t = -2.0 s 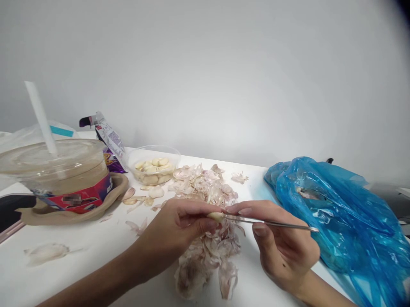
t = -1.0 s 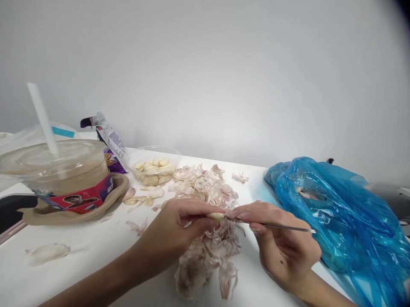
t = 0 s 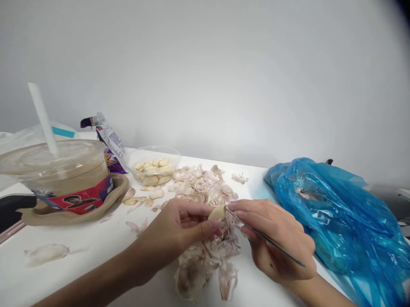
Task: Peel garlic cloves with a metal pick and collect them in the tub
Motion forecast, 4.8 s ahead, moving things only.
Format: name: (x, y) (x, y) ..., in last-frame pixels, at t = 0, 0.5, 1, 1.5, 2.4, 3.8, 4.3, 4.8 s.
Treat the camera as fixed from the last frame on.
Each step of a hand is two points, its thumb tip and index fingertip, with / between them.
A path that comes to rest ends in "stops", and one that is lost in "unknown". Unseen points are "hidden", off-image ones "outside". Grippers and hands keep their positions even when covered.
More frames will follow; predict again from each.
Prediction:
metal tweezer-like pick: (265, 237) (267, 224) (260, 215) (256, 214) (261, 216) (260, 207) (257, 208) (256, 214)
left hand: (225, 228)/(234, 220) (223, 228)/(232, 214) (221, 216)/(228, 210) (217, 215)/(224, 215) (219, 219)/(229, 215) (224, 214)/(223, 230) stops
right hand: (242, 231)/(235, 217) (248, 223)/(242, 212) (246, 219)/(239, 209) (244, 217)/(236, 211) (244, 220)/(240, 218) (245, 211)/(236, 204) (242, 214)/(233, 205) (241, 217)/(234, 209)

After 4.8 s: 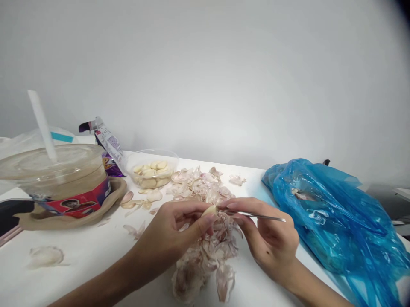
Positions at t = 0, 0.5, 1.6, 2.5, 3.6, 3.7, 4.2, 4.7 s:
pale garlic clove: (209, 212) (210, 214) (212, 220) (214, 220) (211, 215) stops
metal tweezer-like pick: (251, 215) (252, 219) (254, 217) (258, 198) (254, 212) (254, 210) (251, 204) (250, 201)
left hand: (217, 216)/(219, 231) (215, 224)/(219, 231) (221, 224)/(222, 234) (224, 225)/(224, 240) (220, 225)/(225, 223) (220, 223)/(224, 224) (219, 222)/(221, 230) (220, 219)/(221, 231)
right hand: (237, 218)/(229, 210) (238, 220)/(228, 212) (239, 219)/(230, 216) (247, 202)/(238, 199) (240, 215)/(231, 207) (241, 213)/(232, 205) (244, 206)/(233, 204) (241, 205)/(232, 205)

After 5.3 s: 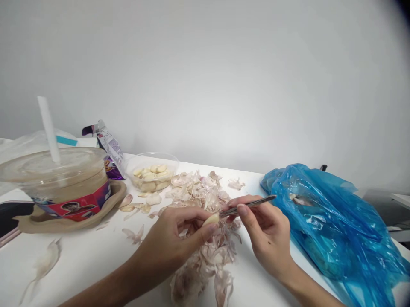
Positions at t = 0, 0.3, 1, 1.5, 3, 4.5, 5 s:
pale garlic clove: (212, 220) (212, 219) (211, 215) (214, 219) (215, 226) (208, 228) (209, 229)
metal tweezer-like pick: (247, 206) (248, 205) (251, 207) (253, 208) (251, 215) (247, 223) (242, 215)
left hand: (220, 224)/(220, 235) (219, 225)/(220, 234) (219, 223)/(217, 241) (222, 221)/(223, 242) (226, 229)/(223, 226) (221, 243)/(224, 226) (221, 234)/(225, 230)
right hand: (238, 209)/(230, 212) (240, 210)/(231, 210) (242, 210)/(233, 207) (243, 212)/(234, 206) (241, 220)/(231, 215) (235, 226)/(224, 222) (233, 220)/(222, 222)

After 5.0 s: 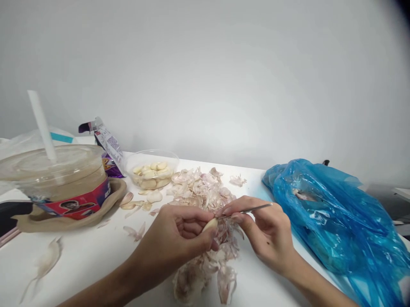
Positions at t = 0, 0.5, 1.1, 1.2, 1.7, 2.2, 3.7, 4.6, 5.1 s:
pale garlic clove: (211, 225) (211, 223) (215, 221) (216, 221) (214, 225) (214, 225) (216, 234) (213, 211) (211, 208)
metal tweezer-like pick: (244, 211) (244, 207) (253, 202) (254, 203) (251, 203) (249, 202) (242, 207) (253, 196) (255, 198)
left hand: (223, 230)/(227, 226) (225, 227)/(225, 232) (229, 227)/(230, 217) (229, 230)/(231, 219) (226, 241)/(230, 225) (226, 239)/(229, 222) (225, 238)/(226, 246) (220, 210)/(223, 214) (215, 209)/(219, 204)
right hand: (236, 216)/(224, 218) (236, 212)/(225, 215) (244, 206)/(234, 205) (245, 206)/(234, 205) (246, 205)/(233, 206) (242, 203)/(230, 206) (233, 210)/(223, 218) (247, 196)/(238, 199) (246, 201)/(238, 201)

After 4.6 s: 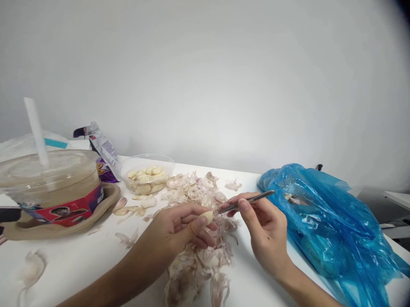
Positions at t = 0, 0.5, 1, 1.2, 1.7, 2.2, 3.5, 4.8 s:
pale garlic clove: (206, 217) (205, 214) (205, 216) (205, 215) (205, 216) (202, 211) stops
metal tweezer-like pick: (245, 202) (247, 204) (243, 212) (239, 219) (240, 219) (244, 214) (243, 215) (245, 223)
left hand: (213, 217)/(217, 220) (208, 215)/(213, 210) (212, 216)/(214, 213) (212, 215)/(215, 214) (211, 216)/(213, 215) (205, 209)/(206, 208) (202, 205)/(205, 202) (203, 206)/(207, 203)
right hand: (240, 202)/(231, 205) (239, 207)/(231, 207) (235, 215)/(227, 218) (228, 225)/(220, 226) (229, 225)/(221, 226) (233, 219)/(226, 224) (233, 220)/(224, 220) (233, 229)/(223, 227)

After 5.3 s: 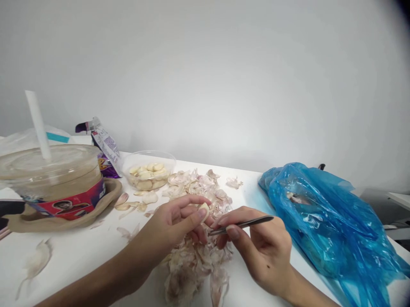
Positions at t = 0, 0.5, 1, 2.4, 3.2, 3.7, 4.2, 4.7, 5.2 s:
pale garlic clove: (204, 211) (205, 212) (205, 211) (202, 211) (195, 211) (194, 219) (188, 227) (191, 208) (200, 213)
metal tweezer-like pick: (242, 226) (237, 228) (236, 229) (238, 233) (248, 222) (246, 226) (245, 228) (249, 225) (249, 216)
left hand: (210, 209)/(211, 204) (213, 212)/(213, 209) (212, 212)/(212, 208) (211, 218)/(205, 209) (205, 202)/(202, 208) (204, 201)/(194, 216) (199, 205)/(199, 229) (194, 202)/(201, 203) (205, 204)/(217, 209)
right hand: (228, 232)/(218, 230) (225, 234)/(215, 232) (224, 235)/(214, 232) (226, 240)/(216, 234) (236, 225)/(226, 223) (236, 228)/(225, 225) (233, 232)/(224, 226) (238, 227)/(229, 219) (236, 222)/(231, 208)

